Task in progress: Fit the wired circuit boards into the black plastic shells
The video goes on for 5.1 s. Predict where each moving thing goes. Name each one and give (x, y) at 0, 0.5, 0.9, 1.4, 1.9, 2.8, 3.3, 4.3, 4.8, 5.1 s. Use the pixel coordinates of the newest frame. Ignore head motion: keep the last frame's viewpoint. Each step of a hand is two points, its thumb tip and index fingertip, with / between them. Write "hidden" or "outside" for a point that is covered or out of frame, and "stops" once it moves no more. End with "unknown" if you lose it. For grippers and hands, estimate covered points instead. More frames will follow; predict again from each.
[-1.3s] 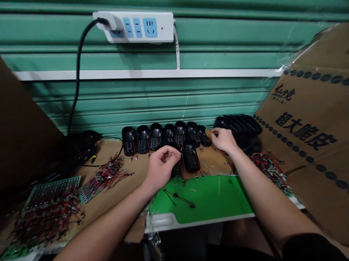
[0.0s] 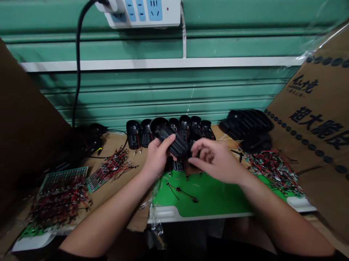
black plastic shell: (170, 138) (162, 136) (165, 139) (177, 148) (179, 148) (187, 155) (188, 156) (187, 158) stops
small wired circuit board: (181, 191) (179, 197) (187, 166) (189, 160) (195, 154) (195, 155) (195, 156) (193, 161) stops
left hand: (178, 135)/(176, 143) (167, 133)/(167, 137) (172, 135)/(174, 139) (194, 156)/(189, 152) (185, 146)/(186, 149) (192, 155)/(193, 143) (192, 156)/(193, 146) (189, 150)/(189, 151) stops
right hand: (188, 166)/(191, 158) (196, 203)/(197, 202) (194, 170)/(192, 169) (192, 157)/(195, 149) (196, 150)/(194, 146) (190, 150)/(193, 150) (189, 152)/(196, 151) (187, 155)/(194, 158) stops

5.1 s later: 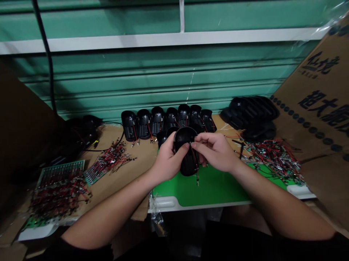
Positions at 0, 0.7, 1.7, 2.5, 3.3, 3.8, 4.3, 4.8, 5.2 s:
black plastic shell: (187, 151) (187, 150) (216, 116) (206, 117) (210, 118) stops
small wired circuit board: (194, 154) (193, 154) (223, 124) (213, 122) hidden hidden hidden hidden hidden
panel of wired circuit boards: (106, 162) (106, 162) (106, 162) (106, 162) (106, 162) (99, 164) (88, 169) (62, 178) (167, 115)
left hand: (190, 142)/(188, 141) (191, 142)/(187, 141) (185, 140)/(181, 141) (181, 139)/(179, 144) (101, 178)/(95, 168) unknown
right hand: (187, 147)/(194, 148) (186, 147)/(192, 149) (218, 111)/(217, 116) (212, 117)/(211, 119) (209, 119)/(213, 117) (208, 122)/(211, 118) (208, 122)/(212, 118) (210, 120)/(214, 114) (193, 132)/(188, 130)

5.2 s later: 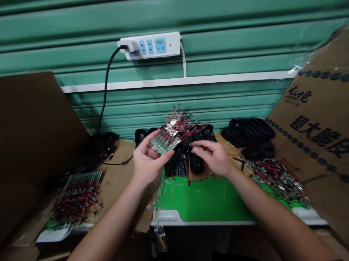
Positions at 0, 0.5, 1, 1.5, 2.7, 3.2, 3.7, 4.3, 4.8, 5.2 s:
panel of wired circuit boards: (173, 134) (193, 137) (193, 142) (192, 145) (187, 142) (176, 147) (170, 147) (139, 164) (133, 170) (129, 173)
left hand: (175, 153)/(160, 131) (190, 151)/(182, 139) (190, 151)/(187, 145) (190, 150)/(189, 153) (181, 146)/(182, 142) (177, 151)/(179, 142) (173, 147)/(172, 143) (147, 168)/(143, 168) (130, 171)/(120, 168) (187, 144)/(187, 146)
right hand: (194, 148)/(191, 147) (193, 148)/(194, 150) (193, 148)/(198, 158) (193, 151)/(203, 166) (198, 147)/(198, 146) (199, 147)/(198, 145) (201, 146)/(200, 145) (201, 142)/(200, 140) (201, 144)/(201, 141) (197, 148)/(197, 145)

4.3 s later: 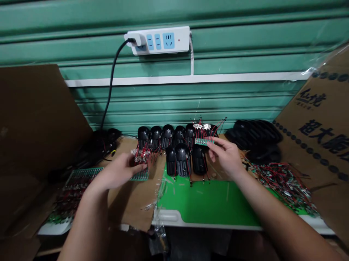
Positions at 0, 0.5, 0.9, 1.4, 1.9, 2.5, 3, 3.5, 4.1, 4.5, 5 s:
panel of wired circuit boards: (142, 162) (134, 167) (131, 172) stops
strip of wired circuit boards: (203, 136) (203, 138) (199, 141) (195, 144) (193, 147) (198, 141) (194, 144) (190, 146) (187, 149) stops
left hand: (150, 166)/(145, 166) (132, 168)/(121, 165) (191, 144)/(191, 146) (190, 153)/(189, 152) (186, 154)/(182, 156) (154, 168)/(152, 167) (191, 153)/(189, 150) (193, 152)/(187, 150) (198, 162)/(188, 154) stops
right hand: (206, 143)/(205, 141) (205, 145)/(206, 142) (202, 149)/(201, 145) (198, 151)/(197, 149) (195, 155)/(196, 152) (201, 147)/(200, 145) (196, 151)/(196, 148) (196, 153)/(192, 151) (194, 159)/(196, 162) stops

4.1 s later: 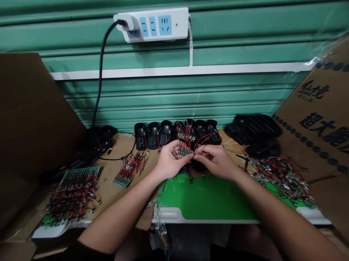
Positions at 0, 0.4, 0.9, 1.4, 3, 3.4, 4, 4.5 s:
strip of wired circuit boards: (187, 146) (187, 147) (186, 148) (186, 147) (200, 202) (198, 202) (194, 203) (194, 203)
small wired circuit board: hidden hidden (200, 148) (200, 146) (236, 127) (237, 123) (197, 152) (205, 151)
black plastic shell: hidden hidden hidden (233, 131) (233, 129) (230, 129) (180, 139) (166, 144)
left hand: (198, 159)/(188, 151) (196, 158)/(188, 152) (198, 159)/(189, 153) (198, 156)/(189, 153) (192, 203)/(190, 202) unknown
right hand: (194, 155)/(195, 158) (194, 158)/(195, 159) (194, 158)/(195, 160) (195, 155)/(197, 159) (234, 136)/(234, 137) (233, 133)/(232, 135) (197, 156)/(192, 153) (197, 157)/(191, 153)

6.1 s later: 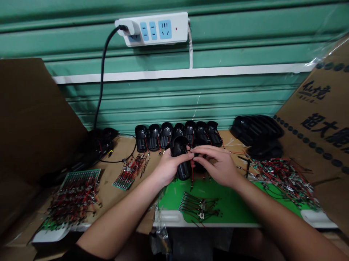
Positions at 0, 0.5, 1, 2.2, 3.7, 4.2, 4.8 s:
black plastic shell: (182, 157) (181, 157) (183, 158) (187, 162) (188, 163) stops
left hand: (197, 155)/(190, 150) (195, 153)/(190, 148) (196, 153)/(191, 150) (189, 156)/(188, 154) (193, 157)/(190, 154) stops
right hand: (196, 157)/(191, 154) (196, 156)/(192, 153) (195, 157)/(192, 152) (193, 160)/(190, 154) (195, 160)/(189, 156) (190, 161)/(191, 163) (191, 160)/(194, 163)

